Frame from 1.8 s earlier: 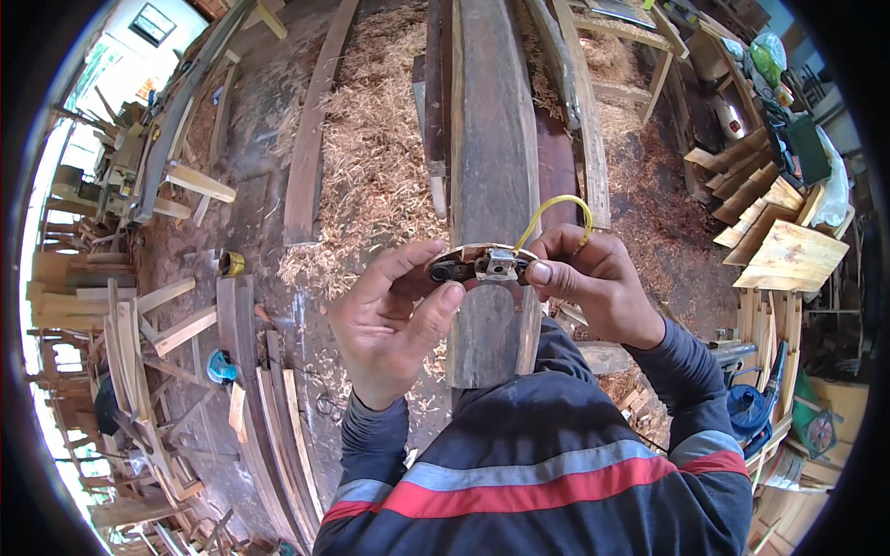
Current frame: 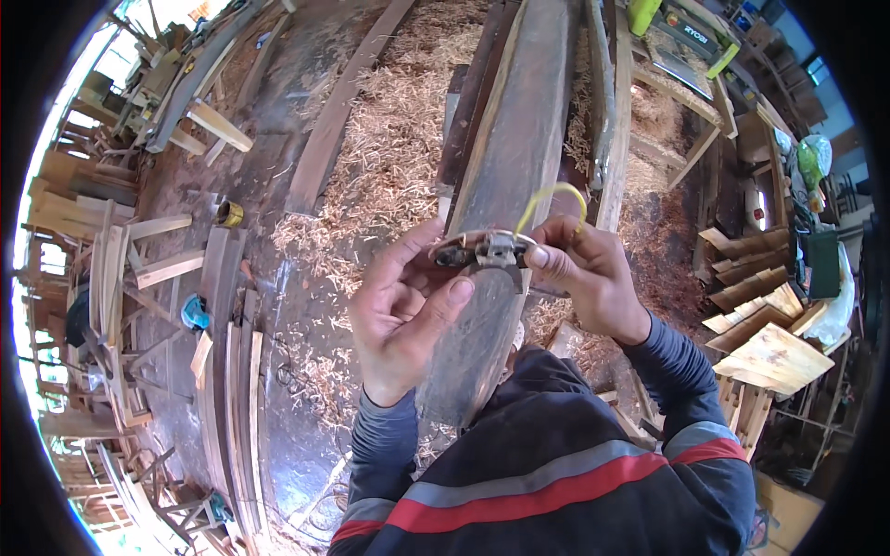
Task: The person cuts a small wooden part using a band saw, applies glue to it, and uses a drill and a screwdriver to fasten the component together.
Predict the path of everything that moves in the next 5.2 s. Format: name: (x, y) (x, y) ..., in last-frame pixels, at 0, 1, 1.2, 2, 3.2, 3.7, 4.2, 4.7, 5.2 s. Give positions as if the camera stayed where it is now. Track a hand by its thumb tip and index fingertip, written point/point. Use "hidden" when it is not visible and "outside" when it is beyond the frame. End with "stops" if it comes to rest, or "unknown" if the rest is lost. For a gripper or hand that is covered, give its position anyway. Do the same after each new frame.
metal switch component with yellow wire: (487, 250) (647, 131) (702, 113) (735, 103) (818, 199) (828, 241) (826, 220) (820, 224) (818, 224)
short thin stick-like bit: hidden (660, 159) (706, 138) (741, 131) hidden hidden hidden (820, 279) hidden
left hand: (464, 281)/(435, 220) (640, 112)/(599, 90) (699, 83)/(659, 64) (736, 71)/(706, 58) (819, 185)/(813, 171) (829, 233)/(828, 223) (827, 200)/(824, 211) (820, 211)/(819, 216) (819, 210)/(817, 214)
right hand: (532, 250)/(528, 251) (666, 128)/(673, 156) (712, 113)/(718, 138) (749, 113)/(749, 129) (821, 209)/(817, 214) (831, 254)/(826, 255) (827, 231)/(824, 233) (820, 283)/(819, 283) (823, 285)/(821, 287)

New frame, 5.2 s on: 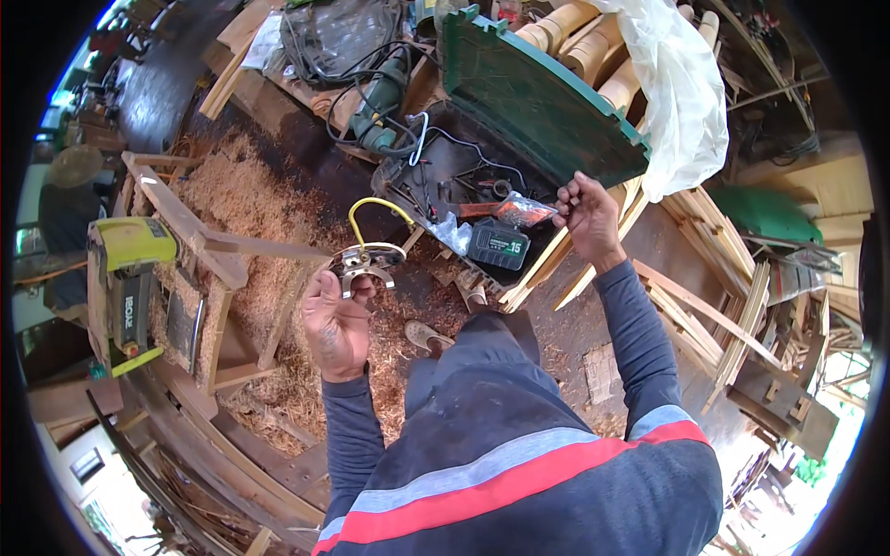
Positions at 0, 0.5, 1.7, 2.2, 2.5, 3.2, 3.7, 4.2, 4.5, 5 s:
metal switch component with yellow wire: (369, 261) (333, 298) (364, 273) (352, 286) (352, 299) (336, 332) (315, 471) outside outside outside
left hand: (322, 275)/(338, 264) (294, 322)/(306, 309) (327, 288)/(340, 277) (321, 304)/(335, 292) (330, 317)/(333, 302) (312, 352)/(320, 339) (309, 483)/(311, 471) outside outside outside
right hand: (576, 181)/(575, 188) (535, 193)/(527, 188) (523, 213)/(520, 211) (527, 212)/(525, 212) (523, 208)/(526, 208) (523, 186)/(516, 185) (506, 147)/(513, 143) (337, 479)/(334, 474) outside outside

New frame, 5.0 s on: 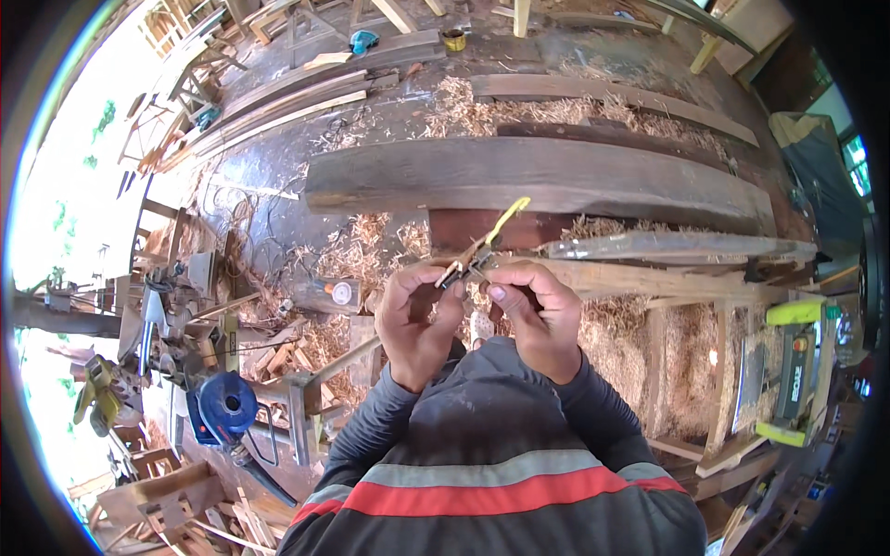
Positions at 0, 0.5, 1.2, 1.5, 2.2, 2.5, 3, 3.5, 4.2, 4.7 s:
metal switch component with yellow wire: (466, 264) (423, 188) (326, 84) (340, 75) (330, 61) (296, 53) (284, 32) outside outside outside
left hand: (458, 291)/(439, 270) (424, 215)/(404, 193) (314, 115)/(300, 105) (319, 94)/(312, 84) (313, 77)/(307, 71) (281, 68)/(280, 63) (273, 46)/(272, 42) (307, 11)/(305, 6) outside outside
right hand: (495, 288)/(491, 277) (445, 196)/(443, 186) (322, 89)/(325, 91) (335, 81)/(336, 91) (325, 74)/(328, 62) (289, 66)/(291, 53) (278, 41)/(279, 32) (312, 4)/outside outside outside

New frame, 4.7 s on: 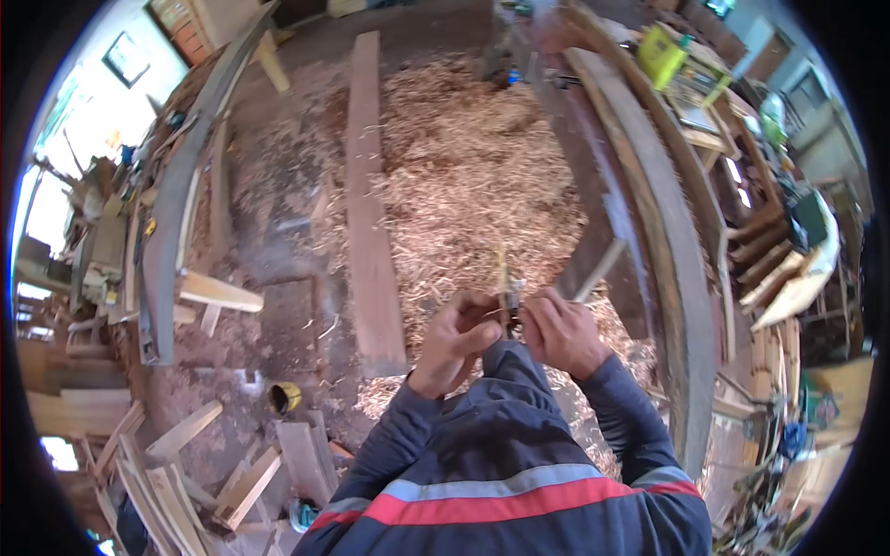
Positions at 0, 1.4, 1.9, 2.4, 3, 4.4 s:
metal switch component with yellow wire: (509, 303) outside outside outside outside (364, 9)
left hand: (493, 329)/(487, 300) outside outside outside outside (366, 8)/(356, 15)
right hand: (523, 315)/(523, 300) outside outside (485, 24)/(481, 23) (484, 11)/(482, 15) (372, 6)/(369, 8)

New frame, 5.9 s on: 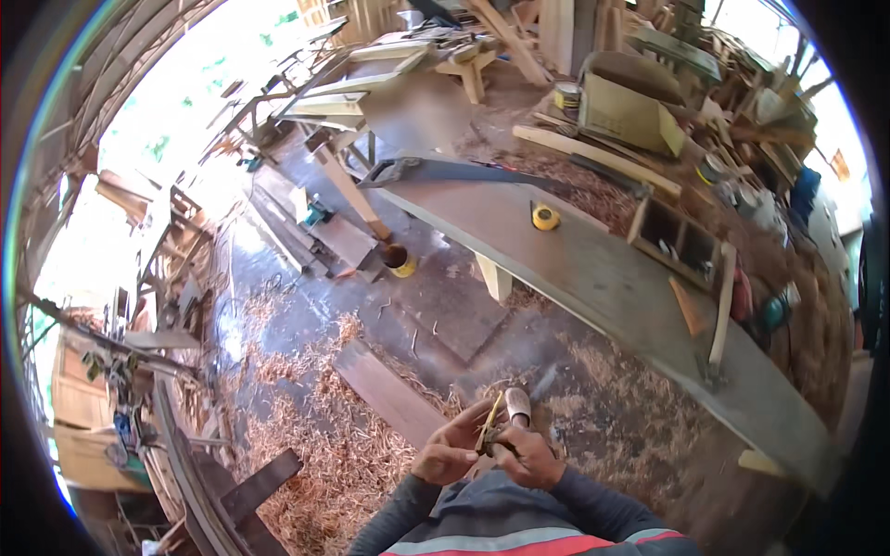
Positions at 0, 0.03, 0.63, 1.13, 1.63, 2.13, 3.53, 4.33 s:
metal switch component with yellow wire: (489, 435) (490, 425) (466, 326) (433, 226) (384, 232) (355, 414) hidden hidden
orange-handled screwdriver: hidden hidden (487, 160) (487, 160) (486, 168) (491, 84) hidden hidden
left hand: (472, 464)/(487, 405) (478, 447)/(492, 389) (454, 341)/(476, 307) (422, 231)/(438, 218) (378, 230)/(380, 232) (365, 433)/(337, 399) unknown
right hand: (488, 456)/(486, 448) (492, 439)/(491, 432) (473, 341)/(482, 336) (502, 182)/(507, 178) (499, 173)/(496, 163) (502, 84)/(508, 77) unknown

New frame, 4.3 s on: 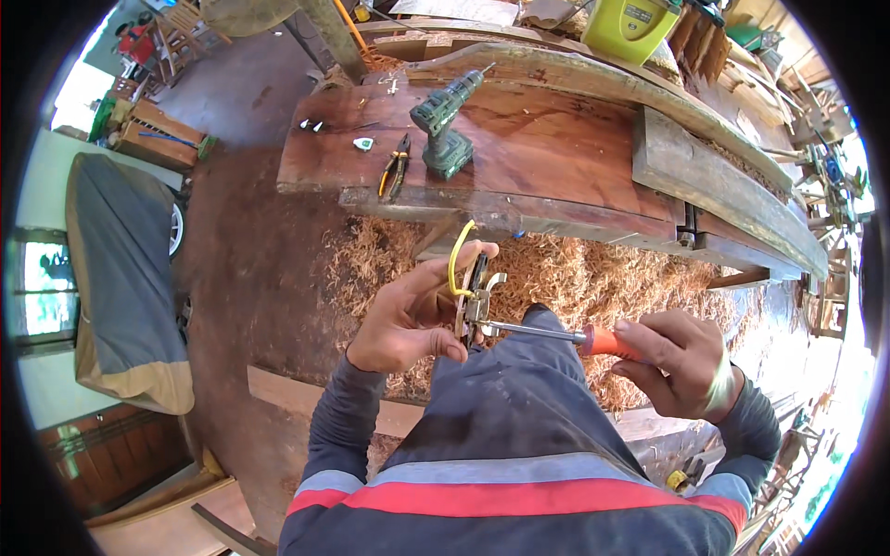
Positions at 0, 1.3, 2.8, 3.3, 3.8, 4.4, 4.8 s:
metal switch component with yellow wire: (474, 300) (555, 249) (574, 290) (575, 288) (575, 298) (564, 296) (567, 291)
orange-handled screwdriver: (591, 341) (657, 299) (659, 340) (652, 348) (644, 358) (651, 352) (650, 350)
left hand: (469, 362)/(473, 244) (561, 263)/(561, 207) (568, 307)/(595, 253) (573, 308)/(596, 252) (568, 310)/(600, 260) (566, 313)/(584, 264) (569, 309)/(586, 251)
right hand: (622, 366)/(619, 325) (671, 335)/(676, 301) (666, 363)/(668, 342) (657, 376)/(672, 348) (665, 360)/(641, 360) (665, 372)/(659, 340) (663, 377)/(668, 356)

